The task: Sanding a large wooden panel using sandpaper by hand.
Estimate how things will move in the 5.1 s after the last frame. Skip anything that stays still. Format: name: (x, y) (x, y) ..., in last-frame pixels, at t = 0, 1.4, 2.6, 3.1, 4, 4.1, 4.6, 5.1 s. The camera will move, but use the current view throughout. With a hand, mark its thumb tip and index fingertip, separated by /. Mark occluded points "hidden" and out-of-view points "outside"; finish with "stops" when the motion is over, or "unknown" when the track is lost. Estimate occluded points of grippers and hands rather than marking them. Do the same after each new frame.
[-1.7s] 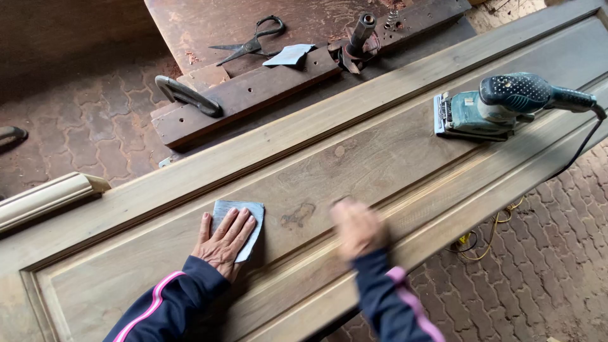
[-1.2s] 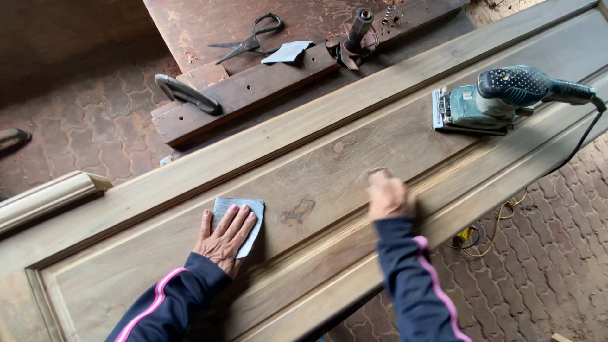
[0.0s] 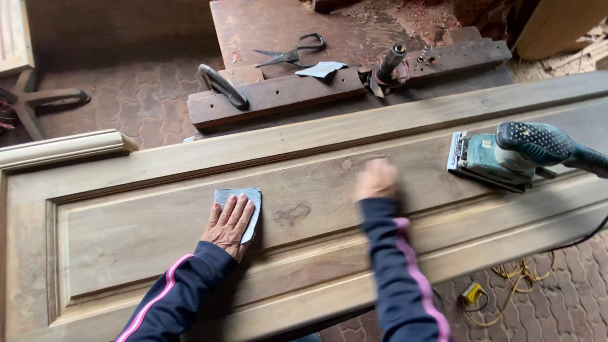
light blue folded sandpaper: (237, 211) (195, 208) stops
worn pinkish-brown sandpaper: (377, 167) (330, 168) (410, 185) (309, 206) (398, 153) (332, 170) (412, 154) (392, 157)
left hand: (250, 237)/(250, 204) (207, 235)/(207, 202) (213, 232)/(209, 202) (215, 227)/(205, 201) stops
right hand: (365, 174)/(367, 170) (321, 171)/(320, 169) (404, 190)/(406, 180) (307, 220)/(295, 209) (373, 171)/(375, 170) (332, 178)/(331, 179) (403, 159)/(405, 149) (385, 160)/(382, 154)

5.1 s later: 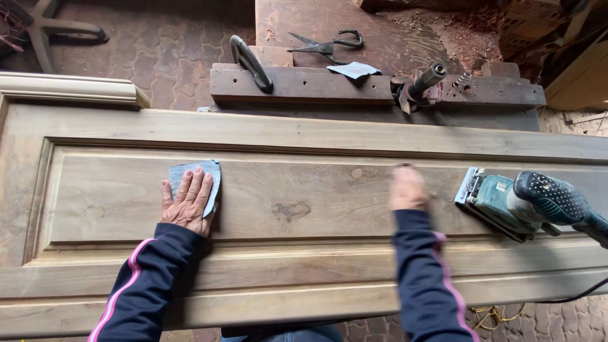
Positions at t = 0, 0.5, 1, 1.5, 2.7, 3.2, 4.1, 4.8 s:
light blue folded sandpaper: (195, 183) (194, 180) (193, 180) (214, 191) (413, 200) (89, 199) (70, 218) (73, 218)
worn pinkish-brown sandpaper: (406, 175) (347, 192) (311, 220) (334, 232) hidden (245, 170) (80, 160) (160, 169)
left hand: (214, 204)/(209, 175) (213, 203)/(207, 173) (212, 202)/(206, 172) (231, 216)/(227, 185) (408, 230)/(417, 201) (118, 222)/(109, 187) (88, 234)/(71, 205) (102, 233)/(69, 206)
right hand: (398, 176)/(397, 169) (339, 197)/(336, 200) (314, 232)/(312, 218) (334, 240)/(331, 223) unknown

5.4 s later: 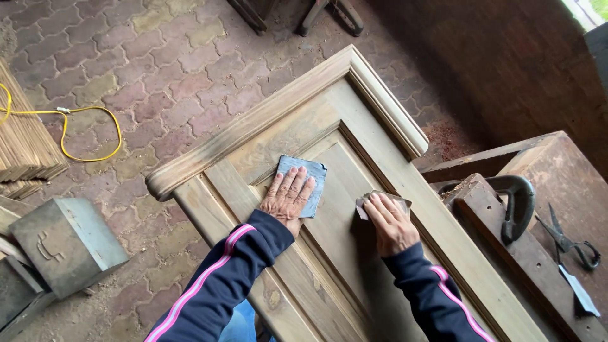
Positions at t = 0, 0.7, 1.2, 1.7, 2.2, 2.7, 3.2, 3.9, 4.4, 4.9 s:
light blue folded sandpaper: (299, 185) (300, 181) (300, 178) (299, 171) (299, 172) (299, 177) (281, 183) (283, 190) (285, 190) (281, 184)
worn pinkish-brown sandpaper: (381, 206) (448, 291) (364, 181) (379, 200) (460, 286) (350, 160) outside outside (363, 182) (399, 273)
left hand: (302, 210)/(310, 178) (304, 205)/(312, 173) (304, 201)/(314, 168) (301, 196)/(311, 164) (301, 198)/(313, 167) (302, 202)/(314, 169) (273, 207)/(296, 182) (277, 210)/(297, 185) (279, 212)/(299, 187) (276, 207)/(296, 181)
right hand: (370, 214)/(362, 194) (441, 292)/(439, 274) (362, 186)/(361, 171) (377, 203)/(376, 188) (452, 288)/(452, 275) (344, 171)/(345, 153) (481, 329)/(480, 317) (477, 335)/(477, 328) (350, 186)/(358, 172) (375, 267)/(384, 260)

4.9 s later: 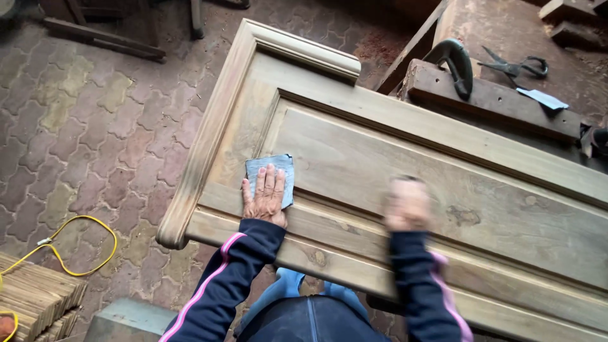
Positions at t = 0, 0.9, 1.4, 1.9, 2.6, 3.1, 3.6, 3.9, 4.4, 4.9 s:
light blue folded sandpaper: (270, 181) (382, 161) (423, 180) (422, 194) (370, 213) (374, 211) (375, 207) stops
worn pinkish-brown sandpaper: (408, 189) (534, 232) (532, 229) (510, 208) (303, 124) (454, 181) (353, 138) (485, 193) (314, 121) (416, 162)
left hand: (278, 202)/(280, 171) (385, 175)/(381, 150) (415, 184)/(413, 160) (419, 206)/(415, 177) (392, 228)/(379, 202) (391, 222)/(376, 196) (392, 221)/(379, 196) (389, 220)/(375, 193) (391, 219)/(377, 197) (389, 219)/(375, 192)
right hand: (387, 197)/(390, 188) (514, 234)/(522, 224) (515, 230)/(523, 221) (504, 220)/(506, 204) (304, 142)/(291, 132) (453, 188)/(438, 177) (358, 152)/(343, 142) (484, 203)/(470, 190) (320, 139)/(305, 128) (416, 175)/(397, 165)

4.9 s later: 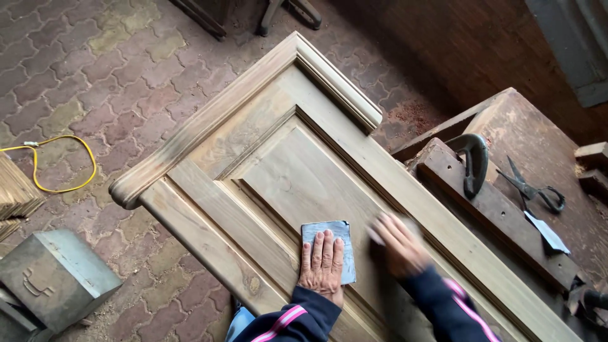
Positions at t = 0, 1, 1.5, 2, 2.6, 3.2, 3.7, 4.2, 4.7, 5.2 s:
light blue folded sandpaper: (328, 251) (431, 288) (407, 260) (274, 218) (274, 229) (277, 228) (277, 230) (278, 226) (277, 226) (272, 231)
worn pinkish-brown sandpaper: (390, 229) outside hidden hidden (343, 191) (304, 143) (330, 174) (362, 213) (307, 159) (303, 161)
left hand: (338, 272)/(336, 238) (416, 295)/(425, 270) (384, 243)/(380, 213) (286, 245)/(283, 211) (284, 252)/(282, 219) (285, 251)/(283, 219) (287, 251)/(283, 218) (286, 249)/(284, 217) (286, 247)/(283, 216) (284, 252)/(281, 222)
right hand: (386, 241)/(371, 223) outside unknown

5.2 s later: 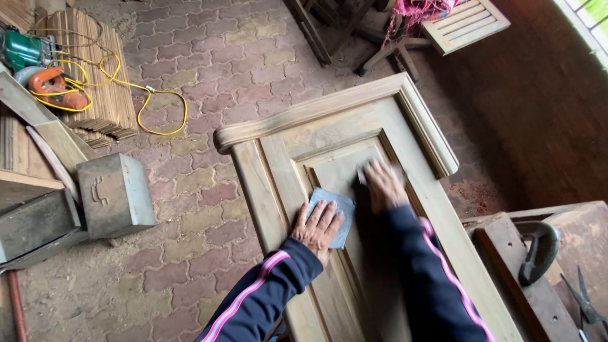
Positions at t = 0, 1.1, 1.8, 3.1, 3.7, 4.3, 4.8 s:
light blue folded sandpaper: (330, 218) (296, 221) (298, 221) (300, 215) (298, 212) (300, 188) (300, 187)
worn pinkish-brown sandpaper: (380, 173) (344, 185) (351, 215) (373, 227) (343, 174) (368, 210) outside
left hand: (331, 240)/(342, 213) (305, 251)/(306, 215) (305, 250)/(306, 214) (307, 247)/(311, 210) (304, 240)/(311, 206) (297, 220)/(314, 189) (299, 218)/(314, 187)
right hand: (371, 188)/(367, 173) (336, 202)/(331, 185) (341, 225)/(336, 205) (362, 242)/(359, 220) (330, 188)/(331, 169) (348, 217)/(363, 203) outside

